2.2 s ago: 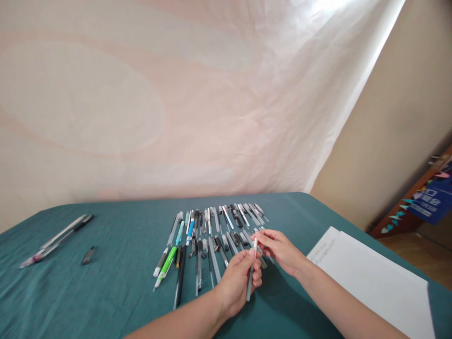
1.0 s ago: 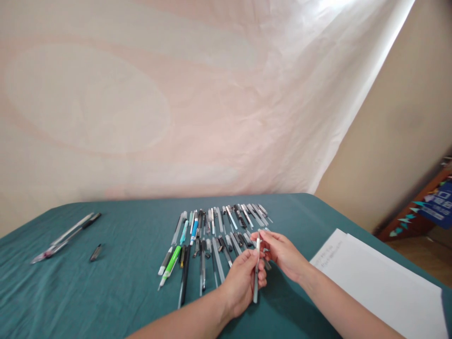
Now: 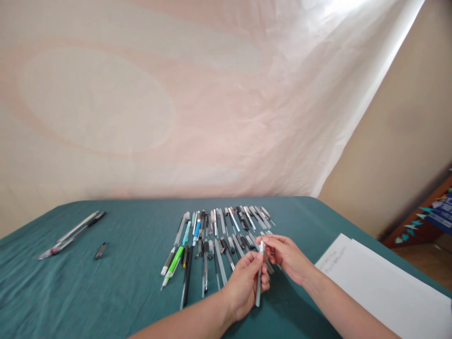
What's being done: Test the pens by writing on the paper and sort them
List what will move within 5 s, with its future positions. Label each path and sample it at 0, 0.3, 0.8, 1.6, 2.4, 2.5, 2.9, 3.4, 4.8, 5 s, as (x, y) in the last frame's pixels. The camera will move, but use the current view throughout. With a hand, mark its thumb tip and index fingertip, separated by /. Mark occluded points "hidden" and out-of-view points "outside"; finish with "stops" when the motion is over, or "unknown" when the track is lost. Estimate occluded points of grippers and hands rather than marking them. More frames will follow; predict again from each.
left hand: (262, 252)/(264, 262) (264, 254)/(264, 263) (265, 255)/(265, 263) (266, 256)/(267, 262) (266, 255)/(267, 262) (265, 255)/(267, 262) (263, 253)/(267, 260) (264, 252)/(267, 259) (273, 263)/(277, 263) (273, 263)/(277, 263)
right hand: (264, 238)/(261, 243) (264, 240)/(265, 249) (272, 230)/(266, 229) (281, 241)/(282, 246) (280, 242)/(280, 243) (280, 242)/(281, 244) (281, 240)/(282, 244) (281, 240)/(282, 244) (281, 236)/(278, 232) (279, 238)/(276, 233)

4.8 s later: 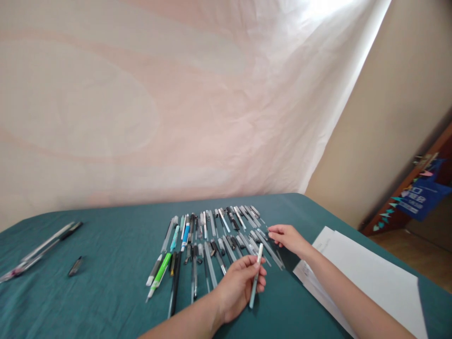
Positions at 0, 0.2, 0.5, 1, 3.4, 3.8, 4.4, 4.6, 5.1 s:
white and pale green pen: (256, 275) (256, 275) (256, 275) (245, 252) hidden hidden (257, 250) stops
clear pen with black grip: (52, 244) (52, 244) (52, 244) (52, 244) (29, 257) (48, 250) (113, 225) (122, 231) (124, 239)
black pen cap: (76, 226) (76, 226) (76, 226) (76, 226) (58, 234) (78, 231) (144, 221) (149, 224) (162, 218)
left hand: (261, 263)/(265, 262) (261, 263)/(265, 262) (260, 261)/(263, 262) (244, 249)/(248, 248) (65, 239)/(64, 238) unknown
right hand: (270, 234)/(267, 231) (268, 236)/(265, 232) (269, 234)/(266, 232) (257, 253)/(259, 260) unknown

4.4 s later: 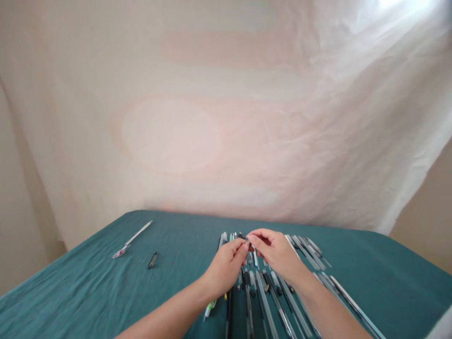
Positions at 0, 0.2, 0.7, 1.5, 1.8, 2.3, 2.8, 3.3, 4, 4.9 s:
clear pen with black grip: (237, 241) (237, 247) (233, 254) (206, 250) (197, 242) (195, 243) (242, 253) (248, 258) (255, 260) (254, 262)
black pen cap: (248, 240) (248, 243) (254, 238) (235, 235) (215, 235) hidden hidden hidden hidden hidden
left hand: (248, 244)/(248, 261) (249, 247)/(248, 264) (254, 256)/(251, 251) (233, 239)/(232, 241) (216, 236)/(214, 239) (218, 235)/(213, 240) (238, 221)/(246, 221) (236, 223)/(242, 221) (236, 225)/(240, 223) (230, 219)/(234, 218)
right hand: (250, 236)/(245, 239) (249, 240)/(245, 244) (258, 233)/(255, 233) (251, 239)/(249, 246) (252, 239)/(252, 247) (251, 240)/(251, 249) (240, 254)/(237, 266) (243, 253)/(238, 265) (250, 243)/(244, 258) (244, 255)/(251, 258)

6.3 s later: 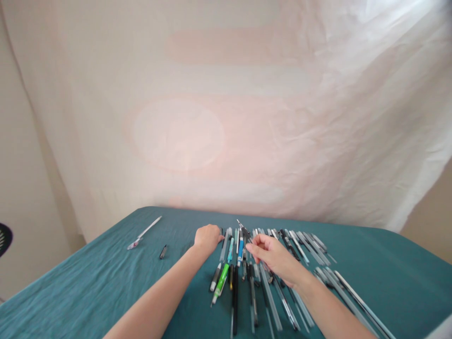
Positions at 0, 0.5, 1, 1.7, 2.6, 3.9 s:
clear pen with black grip: (254, 247) (254, 247) (254, 247) (253, 250) (255, 244) (214, 242)
thin pen refill: hidden hidden (242, 225) (210, 244) hidden (218, 244)
left hand: (224, 237)/(218, 239) (228, 225)/(227, 233) (239, 220)/(241, 222) (220, 224)/(219, 230) (250, 228)/(253, 233) (302, 281)/(311, 277)
right hand: (248, 245)/(254, 251) (248, 243)/(254, 250) (248, 245)/(253, 252) (247, 248)/(253, 254) (250, 241)/(254, 249) (246, 261)/(245, 268)

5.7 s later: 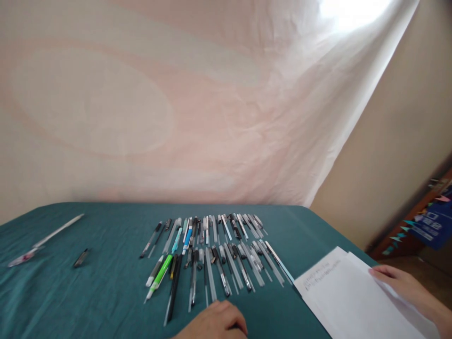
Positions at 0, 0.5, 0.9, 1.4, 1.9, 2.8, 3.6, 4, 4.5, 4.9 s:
black ink refill: (263, 228) (263, 228) (263, 228) (263, 228) (265, 230) (229, 242) (229, 244) (228, 244) (226, 241) (208, 218)

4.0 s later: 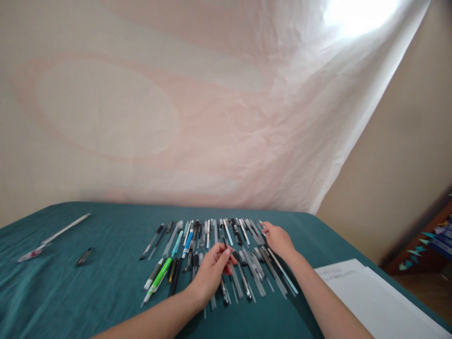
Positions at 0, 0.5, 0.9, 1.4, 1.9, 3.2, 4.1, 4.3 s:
black ink refill: (227, 249) (225, 246) (207, 221) (207, 217) (216, 225) (232, 254) (228, 254) (228, 253)
clear grey pen barrel: (261, 232) (264, 233) (254, 231) (226, 242) (223, 239) (230, 264) (225, 266) (225, 264)
left hand: (230, 248)/(234, 255) (228, 245)/(232, 251) (214, 223)/(215, 224) (213, 217)/(219, 220) (223, 228)/(230, 231) (238, 258)/(241, 256) (231, 254)/(239, 258) (231, 254)/(238, 258)
right hand: (270, 233)/(261, 225) (270, 235)/(267, 234) (253, 233)/(250, 231) (233, 256)/(234, 254) (235, 253)/(233, 252) (255, 221)/(257, 223) (261, 227)/(260, 230) (263, 224)/(261, 227)

